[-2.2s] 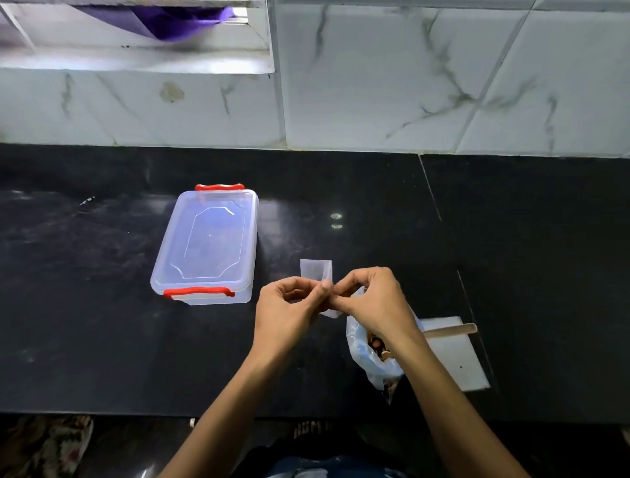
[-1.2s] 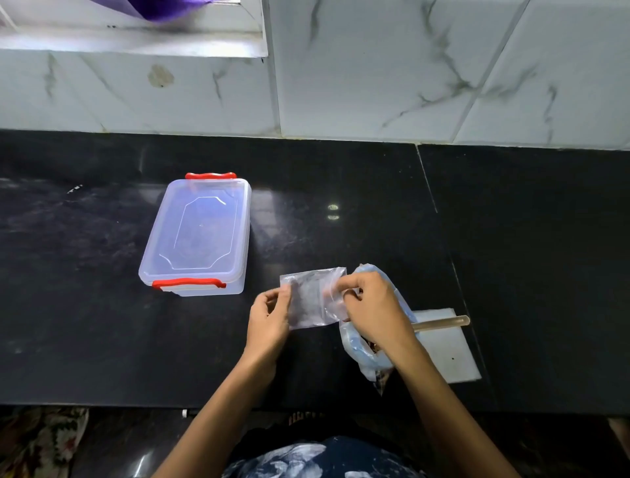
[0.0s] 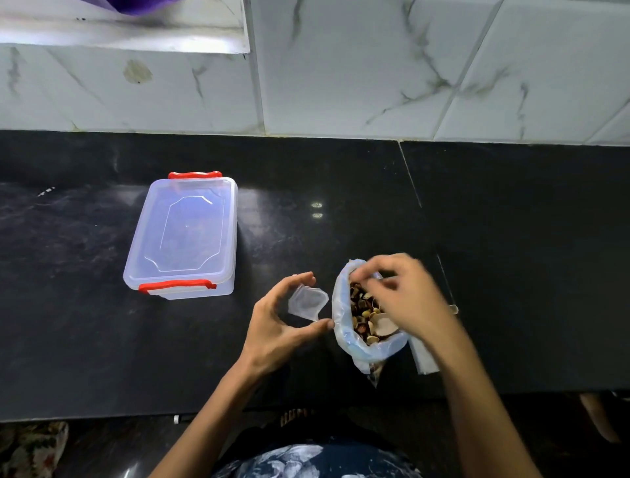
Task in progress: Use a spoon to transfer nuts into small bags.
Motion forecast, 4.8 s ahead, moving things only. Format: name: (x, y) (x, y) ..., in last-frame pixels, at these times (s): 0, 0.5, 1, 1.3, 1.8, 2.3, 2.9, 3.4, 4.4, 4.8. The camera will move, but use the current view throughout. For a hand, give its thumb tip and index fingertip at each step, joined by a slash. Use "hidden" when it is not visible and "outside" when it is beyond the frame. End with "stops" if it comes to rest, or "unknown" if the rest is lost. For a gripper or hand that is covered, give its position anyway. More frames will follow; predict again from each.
small clear zip bag: (308, 303) (315, 303) (322, 307) (323, 309) (327, 310) (332, 303) (339, 301) (338, 301) (318, 317) (331, 315)
beige spoon: (389, 323) (403, 313) (390, 309) (394, 312) (393, 320) (404, 323) (397, 290) (357, 289) (382, 319) (381, 327)
left hand: (334, 325)/(315, 276) (343, 329)/(321, 271) (343, 329)/(330, 286) (344, 331)/(332, 289) (350, 332)/(337, 289) (358, 322)/(338, 256) (363, 317)/(347, 259) (363, 309)/(347, 249) (356, 324)/(292, 266) (372, 331)/(303, 263)
right hand: (358, 276)/(346, 279) (412, 307)/(408, 302) (388, 311)/(388, 315) (401, 306)/(395, 305) (397, 318)/(390, 314) (420, 324)/(415, 320) (409, 288)/(401, 280) (369, 310)/(362, 284) (387, 315)/(382, 312) (390, 328)/(382, 327)

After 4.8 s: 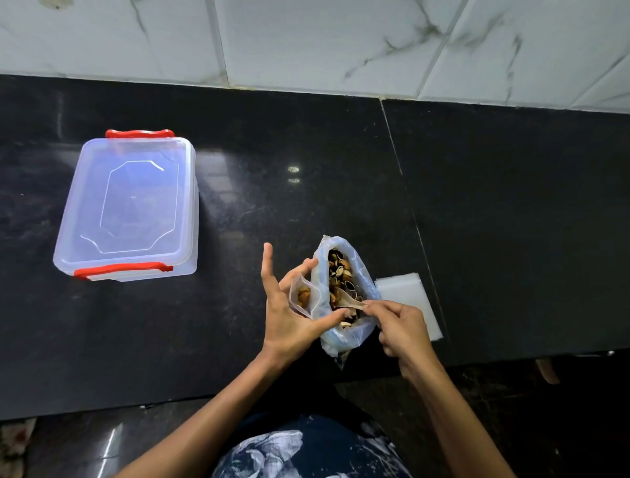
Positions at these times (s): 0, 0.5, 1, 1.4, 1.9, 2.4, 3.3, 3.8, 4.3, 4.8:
beige spoon: (357, 305) (374, 308) (375, 287) (330, 293) (381, 289) (362, 304) (349, 297) (343, 304) (380, 292) (369, 297)
left hand: (348, 312)/(273, 240) (345, 305)/(317, 263) (336, 307)/(312, 276) (344, 301)/(320, 272) (320, 298)/(303, 274) (324, 301)/(306, 285) (342, 302)/(321, 261) (350, 303)/(321, 261) (342, 295)/(317, 255) (340, 292)/(304, 244)
right hand: (366, 306)/(358, 305) (385, 311)/(378, 308) (392, 293)/(383, 289) (336, 310)/(329, 289) (387, 289)/(382, 277) (366, 299)/(361, 293) (359, 304)/(348, 290) (355, 326)/(345, 298) (394, 293)/(384, 291) (302, 302)/(301, 297)

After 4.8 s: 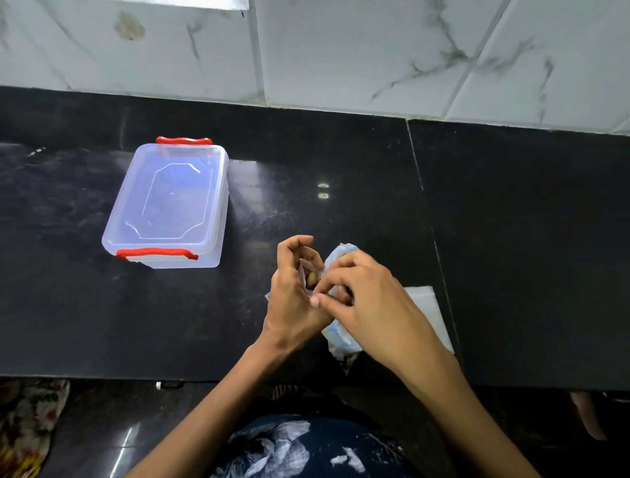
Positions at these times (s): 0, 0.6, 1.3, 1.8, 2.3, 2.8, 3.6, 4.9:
small clear zip bag: (310, 279) (313, 252) (304, 260) (311, 241) (300, 266) (296, 237) (285, 253) (277, 239)
left hand: (346, 288)/(315, 242) (290, 265)/(296, 268) (292, 274)/(295, 277) (259, 254)/(260, 251) (283, 263)/(289, 275) (263, 246)/(259, 229) (292, 239)/(294, 232) (276, 196)/(295, 218)
right hand: (308, 293)/(308, 290) (337, 242)/(332, 238) (329, 258)/(322, 260) (332, 243)/(320, 240) (308, 248)/(311, 251) (301, 230)/(303, 235) (283, 216)/(274, 212) (294, 203)/(289, 211)

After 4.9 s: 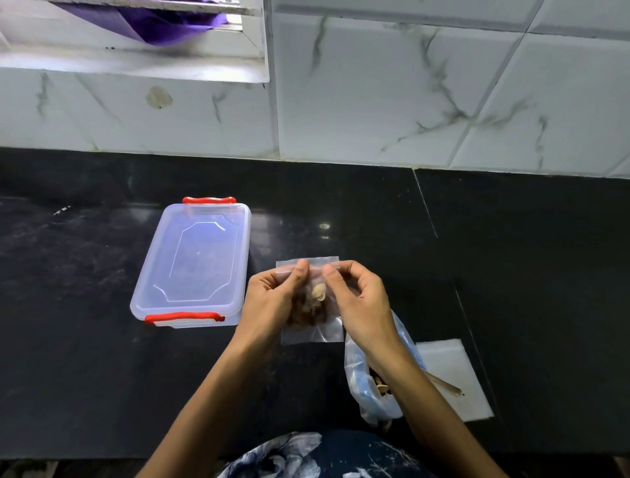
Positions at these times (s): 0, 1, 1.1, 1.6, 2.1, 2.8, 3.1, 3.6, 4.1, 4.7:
small clear zip bag: (310, 302) (313, 276) (314, 268) (293, 253) stops
small clear zip bag: hidden hidden hidden hidden hidden (454, 381) (454, 379) (477, 373) (362, 298) (335, 312)
left hand: (308, 259)/(326, 280) (278, 248)/(310, 267) (290, 259)/(302, 270) (270, 262)/(274, 257) (278, 264)/(259, 251) (312, 323)/(297, 291) (316, 333)/(299, 304) (308, 329)/(291, 301) (360, 322)/(344, 309) (309, 324)/(273, 295)
right hand: (325, 264)/(319, 271) (325, 265)/(322, 264) (325, 263)/(325, 256) (313, 267)/(310, 246) (311, 256)/(318, 239) (459, 363)/(473, 358) (456, 373)/(467, 375) (493, 371)/(496, 360) (369, 321)/(372, 312) (357, 307)/(352, 302)

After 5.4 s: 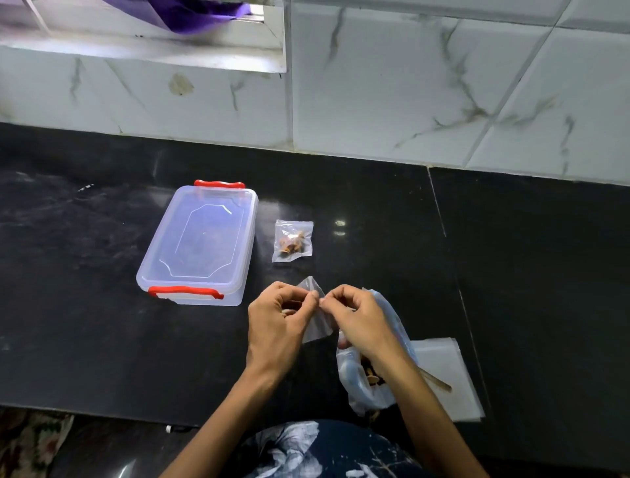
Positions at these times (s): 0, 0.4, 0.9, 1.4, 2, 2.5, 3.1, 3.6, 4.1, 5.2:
small clear zip bag: (316, 311) (317, 296) (313, 282) (316, 288) (322, 308) (325, 300) (322, 295) (321, 305) (318, 323) (330, 341)
beige spoon: (431, 377) (431, 377) (431, 377) (431, 377) (431, 377) (431, 377) (431, 377) (431, 377) (431, 377) (387, 342)
left hand: (316, 292)/(318, 295) (313, 284)/(309, 293) (284, 264)/(301, 276) (285, 275)/(299, 289) (289, 278)/(297, 295) (287, 280)/(293, 297) (283, 288)/(289, 308) (285, 286)/(298, 293) (347, 342)/(333, 297) (356, 337)/(346, 324)
right hand: (317, 295)/(317, 305) (332, 280)/(330, 281) (327, 293)/(313, 284) (320, 309)/(328, 302) (350, 321)/(326, 300) (338, 320)/(321, 298) (333, 302)/(326, 293) (344, 299)/(324, 304) (378, 296)/(375, 286) (390, 345)/(385, 325)

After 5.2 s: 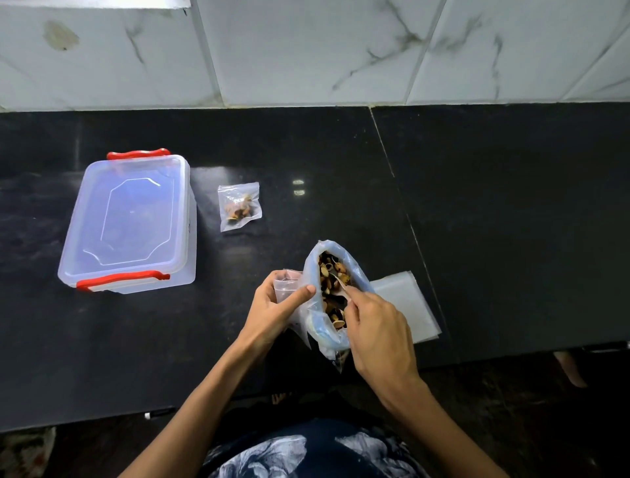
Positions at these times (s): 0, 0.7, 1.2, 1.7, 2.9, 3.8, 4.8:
small clear zip bag: (291, 299) (292, 297) (311, 294) (298, 286) (294, 297) (301, 301) (290, 306)
beige spoon: (343, 287) (370, 300) (345, 284) (384, 279) (349, 311) (339, 301) (343, 298)
left hand: (316, 289)/(306, 279) (325, 307)/(298, 271) (342, 302)/(320, 266) (329, 295)/(306, 259) (316, 294)/(308, 285) (326, 309)/(307, 275) (318, 310)/(296, 282)
right hand: (349, 289)/(343, 271) (382, 302)/(371, 295) (356, 307)/(345, 276) (395, 287)/(384, 267) (353, 309)/(346, 300) (348, 320)/(339, 295) (353, 304)/(347, 279)

